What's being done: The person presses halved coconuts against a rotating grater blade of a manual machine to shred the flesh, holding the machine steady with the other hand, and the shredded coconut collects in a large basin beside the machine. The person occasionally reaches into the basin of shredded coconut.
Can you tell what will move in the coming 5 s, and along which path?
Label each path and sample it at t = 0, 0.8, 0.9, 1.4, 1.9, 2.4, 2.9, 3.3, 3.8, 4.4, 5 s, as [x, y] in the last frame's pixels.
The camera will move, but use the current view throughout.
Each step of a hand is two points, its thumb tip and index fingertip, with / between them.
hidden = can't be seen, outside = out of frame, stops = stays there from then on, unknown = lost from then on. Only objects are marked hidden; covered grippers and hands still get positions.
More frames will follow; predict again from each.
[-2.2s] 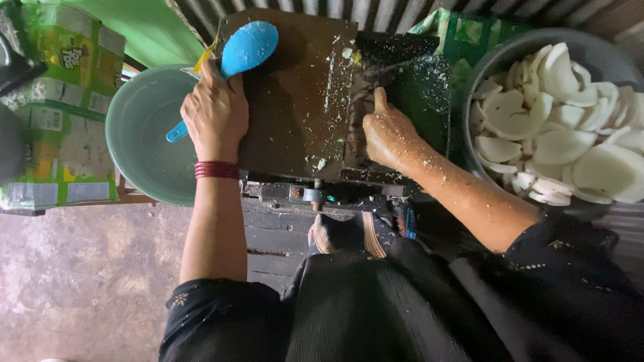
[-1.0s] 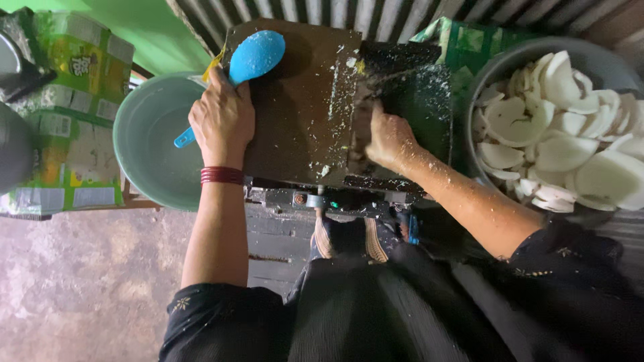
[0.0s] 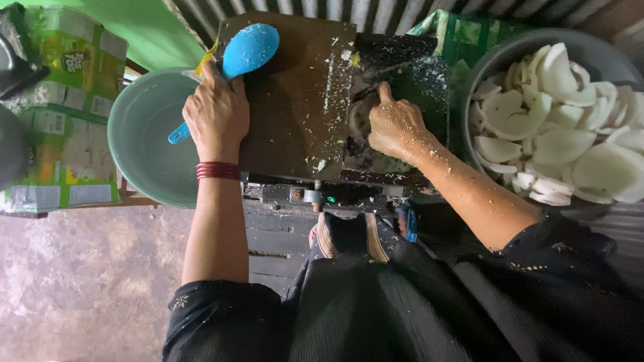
blue plastic spoon: [233, 65] [234, 65] [234, 64] [237, 66] [237, 66] [235, 63] [237, 66] [237, 65] [222, 72] [224, 63] [228, 59]
white coconut piece: [563, 147] [563, 147] [563, 147] [563, 147] [563, 147] [563, 147] [563, 147] [563, 147] [564, 140] [565, 132] [372, 105]
left hand: [238, 76]/[210, 65] [237, 75]/[212, 67] [238, 75]/[213, 68] [240, 77]/[217, 72] [241, 79]/[216, 71] [238, 74]/[215, 70] [240, 77]/[217, 70] [239, 77]/[213, 70] [222, 86]/[201, 90] [228, 74]/[203, 79] [232, 67]/[208, 67]
right hand: [382, 132]/[385, 126] [393, 136]/[390, 109] [392, 132]/[391, 123] [384, 129]/[390, 123] [381, 124]/[382, 126] [382, 125]/[381, 125] [375, 122]/[380, 125] [369, 120]/[378, 131] [533, 138]/[537, 128] [574, 132]/[574, 130] [389, 116]/[381, 84]

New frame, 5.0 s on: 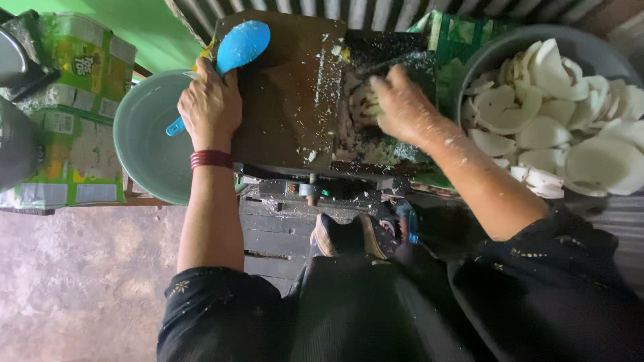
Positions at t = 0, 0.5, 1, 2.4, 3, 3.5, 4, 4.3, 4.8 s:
blue plastic spoon: [227, 60] [231, 62] [231, 62] [233, 67] [235, 68] [233, 64] [233, 67] [232, 66] [218, 73]
left hand: [231, 68]/[208, 68] [234, 74]/[212, 72] [235, 71]/[211, 68] [235, 76]/[213, 76] [239, 79]/[217, 76] [237, 74]/[214, 73] [237, 76]/[215, 77] [237, 78]/[214, 79] [218, 89]/[199, 93]
right hand: [385, 115]/[376, 83] [377, 118]/[380, 112] [367, 118]/[368, 108] [376, 125]/[377, 125] [375, 133]/[375, 134] [366, 126]/[363, 124] [368, 133]/[373, 135] [365, 134]/[368, 136] [517, 124]/[525, 119]

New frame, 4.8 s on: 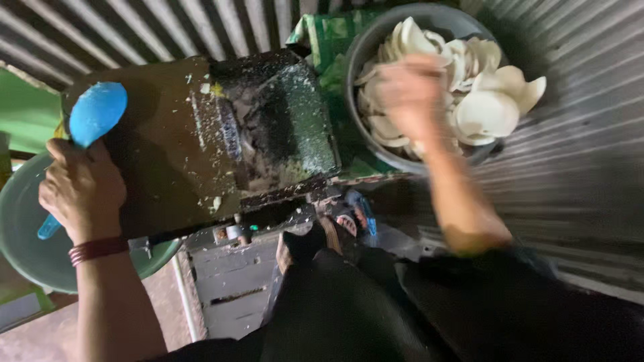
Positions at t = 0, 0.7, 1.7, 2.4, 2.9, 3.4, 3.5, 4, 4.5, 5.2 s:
blue plastic spoon: [87, 131] [86, 119] [96, 121] stops
large round coconut piece: [487, 114] [310, 75] [258, 126] [261, 131] [262, 129] hidden hidden hidden hidden hidden
left hand: [94, 147]/[72, 158] [95, 128]/[63, 135] [102, 130]/[77, 140] stops
right hand: [393, 94]/[397, 88] [339, 74]/[318, 59] [278, 138]/[278, 117] [290, 139]/[286, 119] [285, 149]/[290, 133] [285, 142]/[286, 137] [283, 143]/[284, 137] [283, 137]/[274, 125] [285, 140]/[286, 140] [288, 124]/[285, 125]

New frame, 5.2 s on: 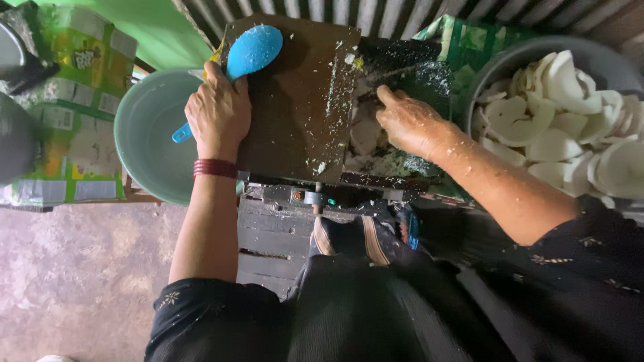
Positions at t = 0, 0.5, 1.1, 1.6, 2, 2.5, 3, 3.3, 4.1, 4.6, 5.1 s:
blue plastic spoon: [236, 65] [238, 68] [238, 66] [238, 65] [240, 66] [239, 63] [241, 65] [242, 66] [223, 74] [220, 70] [232, 60]
curved white coconut pieces: hidden hidden hidden hidden hidden hidden hidden hidden hidden [612, 143] [416, 83]
left hand: [242, 77]/[217, 76] [242, 78]/[218, 77] [241, 76]/[216, 75] [242, 77]/[219, 77] [244, 78]/[221, 79] [244, 75]/[220, 76] [243, 74]/[221, 77] [246, 78]/[223, 79] [225, 91]/[204, 93] [221, 83]/[200, 89] [237, 67]/[214, 71]
right hand: [396, 127]/[392, 127] [386, 130]/[389, 131] [392, 133]/[397, 116] [389, 139]/[392, 136] [383, 134]/[382, 134] [376, 134]/[376, 134] [381, 134]/[381, 135] [376, 137]/[379, 140] [529, 118]/[541, 105] [614, 136]/[637, 125] [436, 70]/[425, 53]

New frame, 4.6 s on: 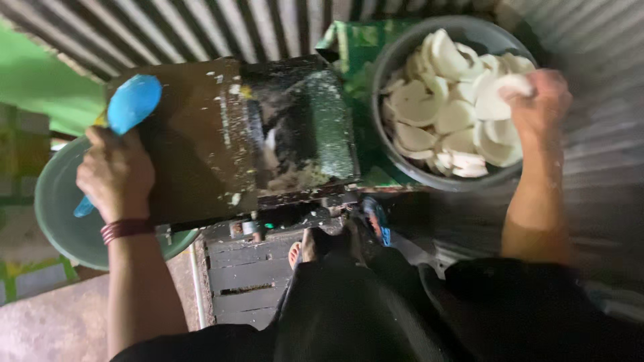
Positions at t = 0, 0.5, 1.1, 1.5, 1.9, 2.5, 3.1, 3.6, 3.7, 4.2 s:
blue plastic spoon: [122, 119] [129, 106] stops
curved white coconut pieces: [501, 97] [306, 87] [294, 130] [288, 134] hidden hidden hidden hidden hidden hidden
left hand: [127, 130]/[105, 142] [136, 112]/[114, 122] [137, 114]/[113, 119] [137, 115]/[116, 125] [139, 119]/[118, 128] stops
right hand: [500, 90]/[514, 77] [320, 71]/[304, 59] [312, 141]/[297, 118] [312, 144]/[313, 131] [305, 147]/[306, 135] [307, 154]/[307, 147] [312, 161]/[312, 151] [314, 154]/[315, 144] [312, 153]/[316, 148] [302, 149]/[303, 144]

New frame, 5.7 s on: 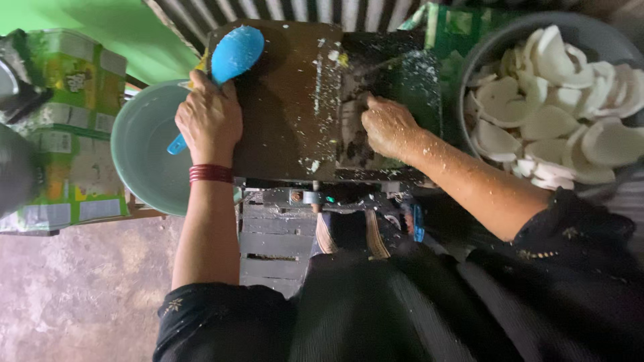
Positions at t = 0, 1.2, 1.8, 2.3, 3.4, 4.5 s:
cupped white coconut pieces: [506, 103] [506, 103] [506, 103] [506, 103] [452, 69] [358, 108]
right hand: [377, 130]/[376, 128] [370, 122]/[369, 124] [374, 129]/[376, 130] [356, 137]/[360, 139] [476, 58]/[477, 38] [364, 120]/[361, 83]

